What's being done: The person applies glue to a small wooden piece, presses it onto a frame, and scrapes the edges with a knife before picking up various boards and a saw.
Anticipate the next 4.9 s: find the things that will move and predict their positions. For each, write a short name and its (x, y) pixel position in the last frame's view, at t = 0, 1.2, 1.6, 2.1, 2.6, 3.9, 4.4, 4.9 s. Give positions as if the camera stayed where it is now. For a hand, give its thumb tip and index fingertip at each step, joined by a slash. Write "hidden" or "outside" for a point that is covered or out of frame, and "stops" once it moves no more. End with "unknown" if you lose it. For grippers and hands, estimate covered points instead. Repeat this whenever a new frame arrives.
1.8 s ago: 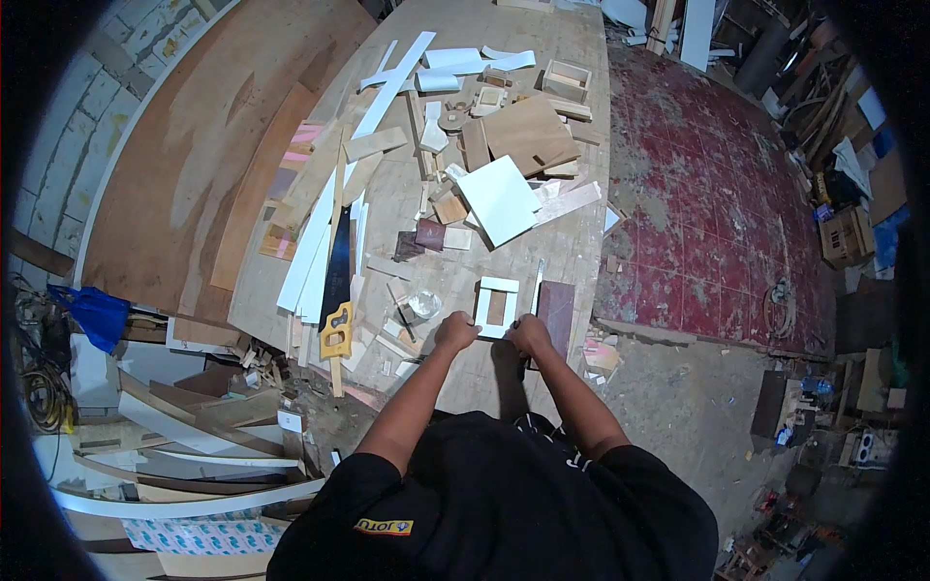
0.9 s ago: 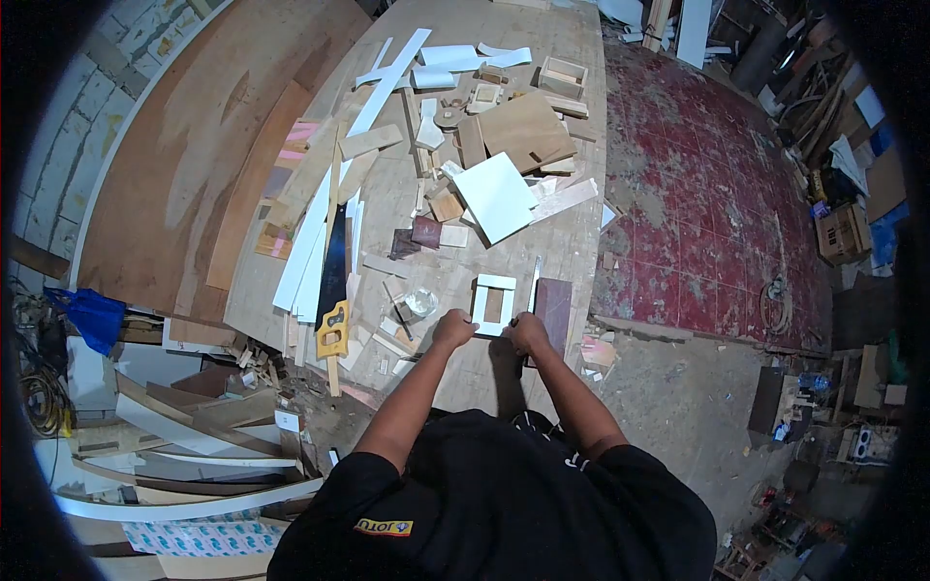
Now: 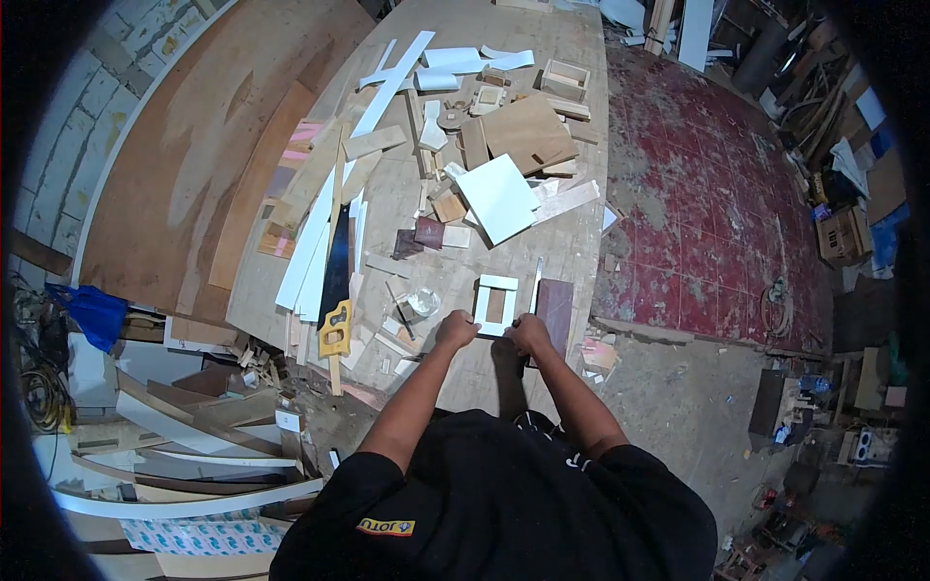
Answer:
small white wooden frame: (496, 306) (495, 306) (495, 309) (494, 323) (489, 331) (512, 353) (497, 345) (492, 349)
left hand: (480, 326)/(470, 323) (481, 322)/(475, 313) (484, 313)/(480, 311) (484, 320)/(487, 317) (488, 349)/(484, 340) (510, 385)/(494, 354) (457, 348)/(465, 334) (457, 357)/(465, 344)
right hand: (506, 331)/(516, 331) (504, 324)/(513, 325) (503, 317)/(515, 316) (507, 322)/(513, 322) (534, 319)/(523, 318) (535, 342)/(525, 332) (539, 343)/(538, 322) (534, 341)/(533, 323)

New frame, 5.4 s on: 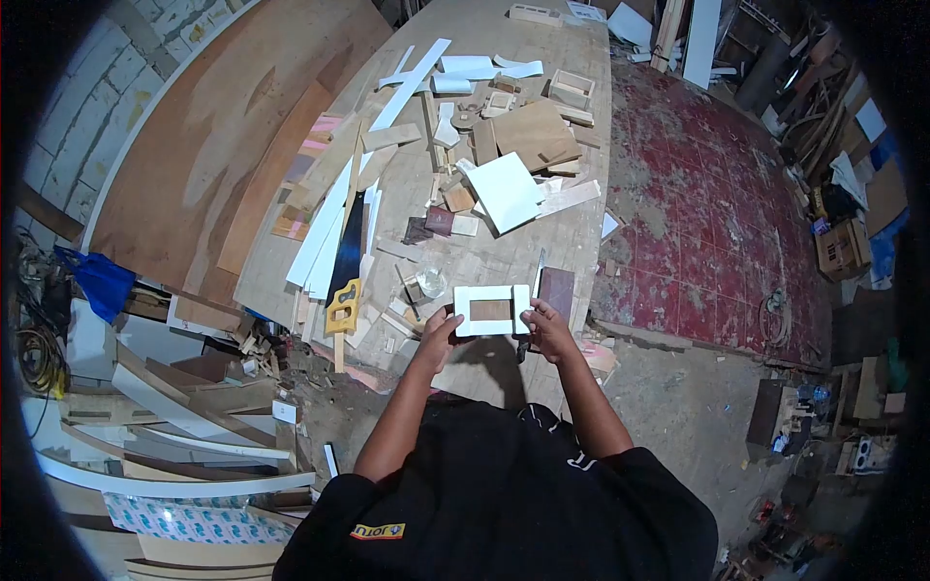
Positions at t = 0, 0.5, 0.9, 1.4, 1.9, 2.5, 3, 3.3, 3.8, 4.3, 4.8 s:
small white wooden frame: (491, 309) (497, 316) (511, 319) (505, 323) (502, 319) (493, 325) (485, 349) (488, 370) (484, 357) (428, 358) (393, 346)
left hand: (460, 316)/(467, 306) (468, 326)/(474, 317) (489, 346)/(497, 341) (491, 332)/(493, 315) (466, 310)/(478, 308) (465, 338)/(472, 331) (456, 349)/(463, 347) (455, 368)/(460, 366) (451, 357)/(457, 354) (400, 367)/(406, 365) (372, 362)/(372, 353)
right hand: (525, 312)/(522, 301) (527, 297)/(521, 295) (531, 295)/(529, 292) (519, 309)/(518, 297) (523, 312)/(518, 305) (521, 310)/(519, 307) (510, 332)/(509, 329) (514, 365)/(511, 354) (515, 355)/(517, 339) (456, 358)/(455, 330) (423, 351)/(417, 310)

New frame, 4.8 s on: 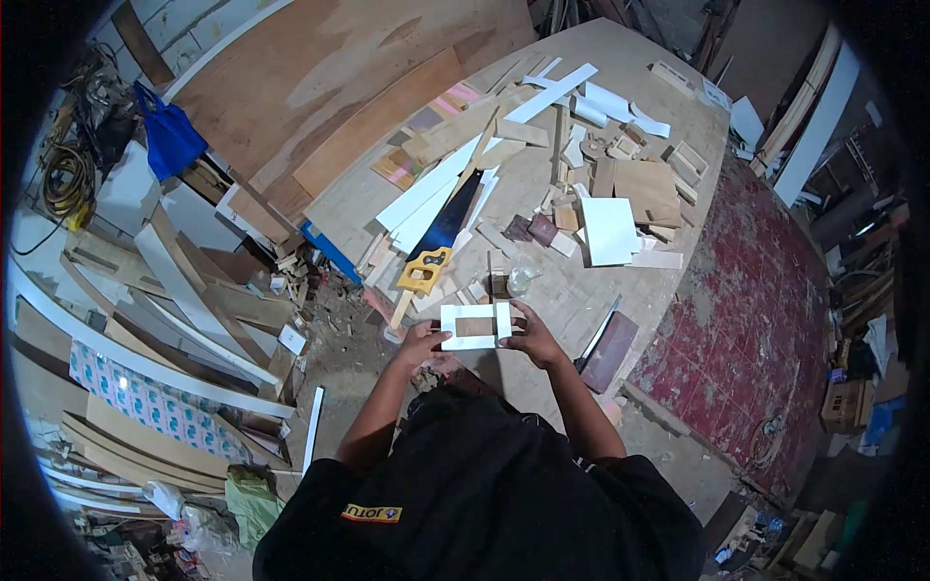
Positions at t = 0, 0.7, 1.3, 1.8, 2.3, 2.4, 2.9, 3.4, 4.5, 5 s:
small white wooden frame: (475, 327) (468, 309) (444, 298) (434, 293) (428, 290) (428, 291) (441, 300) (440, 295) (445, 291) (416, 253)
left hand: (449, 333)/(449, 324) (450, 303)/(451, 306) (437, 294)/(440, 294) (430, 292)/(437, 288) (431, 277)/(436, 282) (432, 281)/(436, 281) (440, 291)/(446, 286) (445, 296)/(445, 286) (446, 292)/(445, 272) (407, 259)/(414, 257)
right hand: (505, 342)/(510, 302) (506, 326)/(510, 294) (483, 318)/(492, 297) (470, 321)/(485, 295) (466, 319)/(480, 292) (468, 316)/(480, 292) (479, 324)/(493, 299) (476, 320)/(493, 296) (480, 316)/(497, 294) (486, 303)/(493, 294)

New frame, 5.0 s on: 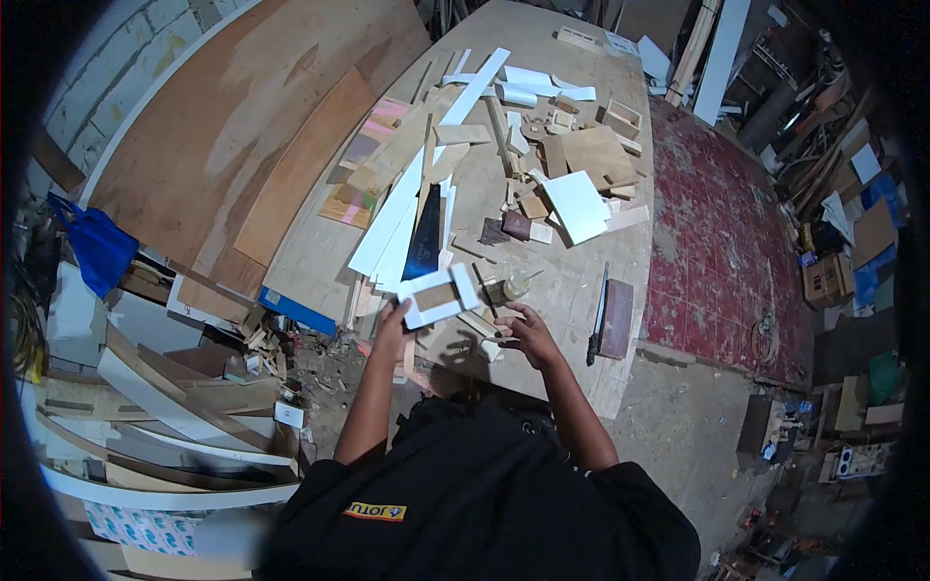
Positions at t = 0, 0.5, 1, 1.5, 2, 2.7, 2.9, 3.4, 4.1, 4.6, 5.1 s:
small white wooden frame: (437, 296) (305, 281) (322, 273) stops
long white strip: (426, 144) (426, 144) (426, 144) (426, 144) (427, 143) (403, 151) (389, 146) (404, 143) (375, 137) (398, 151) (404, 147)
left hand: (410, 301)/(413, 296) (293, 299)/(304, 296) (308, 289)/(317, 292) (349, 259)/(323, 247) (389, 268)/(364, 245) (366, 273)/(342, 257) (355, 277)/(340, 267) (349, 306)/(370, 296) (363, 284)/(346, 272) (370, 278)/(342, 259) (409, 283)/(379, 253)
right hand: (508, 319)/(507, 306) (487, 323)/(486, 313) (493, 322)/(490, 315) (474, 324)/(472, 318) (456, 335)/(455, 323) (421, 313)/(420, 311) (427, 314)/(426, 309) (449, 296)/(456, 282) (476, 306)/(479, 292) (519, 330)/(520, 324) (585, 357)/(591, 353)

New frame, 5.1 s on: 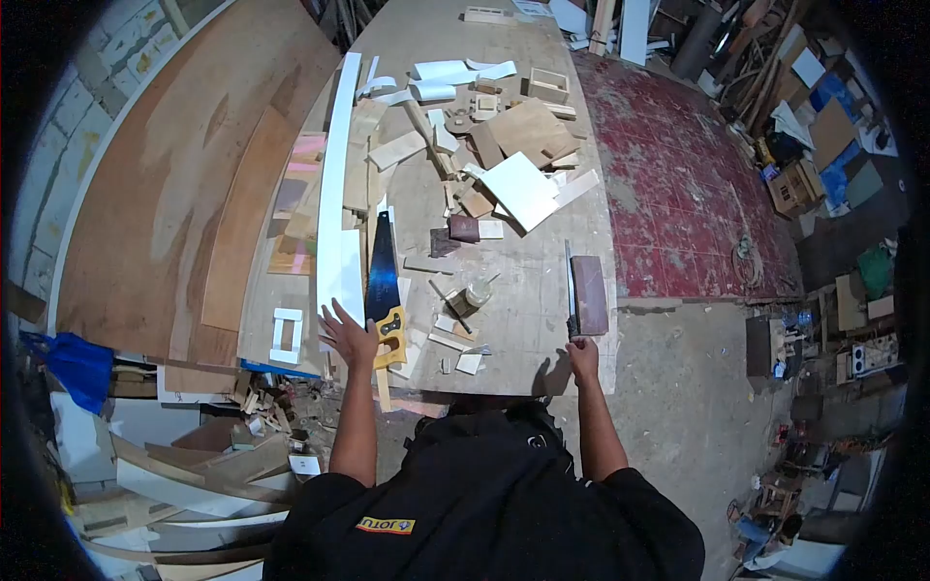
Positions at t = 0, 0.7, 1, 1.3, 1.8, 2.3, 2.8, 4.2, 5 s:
long knife with black handle: (571, 296) (573, 290) (564, 296) (561, 314) (634, 276) (621, 275) (603, 244) (669, 282) (630, 282)
white square board: (520, 190) (520, 190) (520, 190) (520, 190) (520, 190) (520, 191) (526, 202) (616, 296) (589, 305)
large maroon sanding block: (589, 295) (589, 295) (589, 295) (589, 295) (589, 295) (589, 295) (589, 295) (533, 284) (510, 245)
left hand: (370, 323)/(331, 303) (488, 352)/(493, 332) (514, 362)/(513, 340) (525, 366)/(516, 344) (551, 340)/(544, 320) (535, 234)/(516, 234) (540, 229)/(535, 227) (557, 310)/(557, 319) (572, 293)/(566, 279)
right hand: (567, 344)/(571, 338) (573, 337)/(574, 325) (576, 346)/(578, 335) (590, 362)/(584, 351) (623, 317)/(621, 318) (618, 312)/(616, 303) (607, 284)/(603, 281) (655, 308)/(653, 304) (624, 303)/(621, 299)

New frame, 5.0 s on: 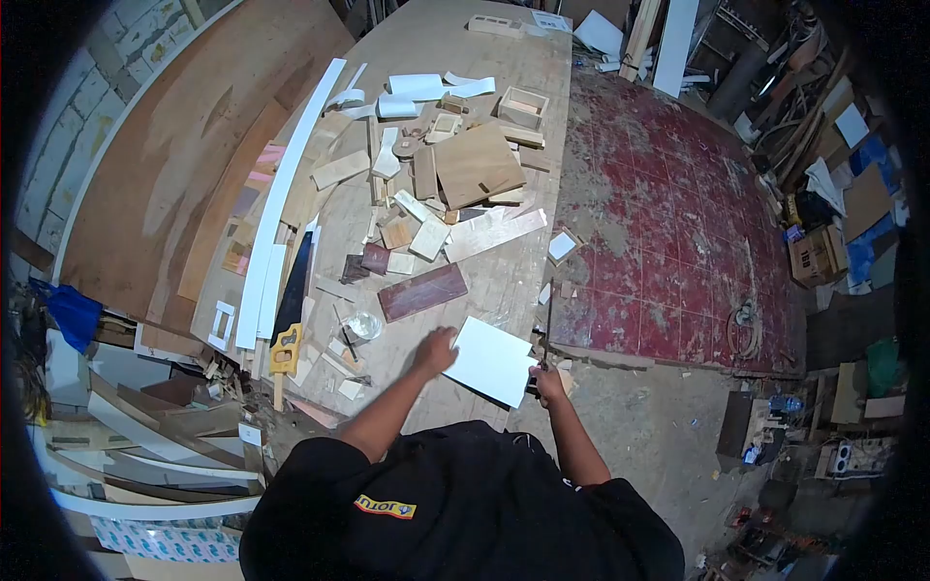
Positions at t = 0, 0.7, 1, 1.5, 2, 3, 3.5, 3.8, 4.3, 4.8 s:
long knife with black handle: (548, 346) (540, 369) (538, 360) (454, 365) (408, 358) (385, 350) (391, 355) stops
white square board: (490, 362) (488, 388) (483, 390) (481, 389) (488, 390) (488, 390) (485, 388) (493, 387) (492, 381) (465, 359)
left hand: (456, 348)/(455, 331) (456, 405)/(455, 386) (436, 403)/(438, 387) (374, 399)/(380, 388) (336, 385)/(341, 381) (296, 370)/(261, 349) (296, 367)/(268, 357) (298, 369)/(270, 360) (299, 375)/(269, 363) (306, 369)/(273, 351)
right hand: (529, 369)/(530, 362) (525, 394)/(526, 377) (533, 385)/(534, 373) (475, 396)/(482, 390) (425, 390)/(431, 386) (403, 391)/(413, 367) (461, 413)/(476, 393) (489, 422)/(527, 413) (503, 409)/(517, 405) (475, 398)/(487, 379)

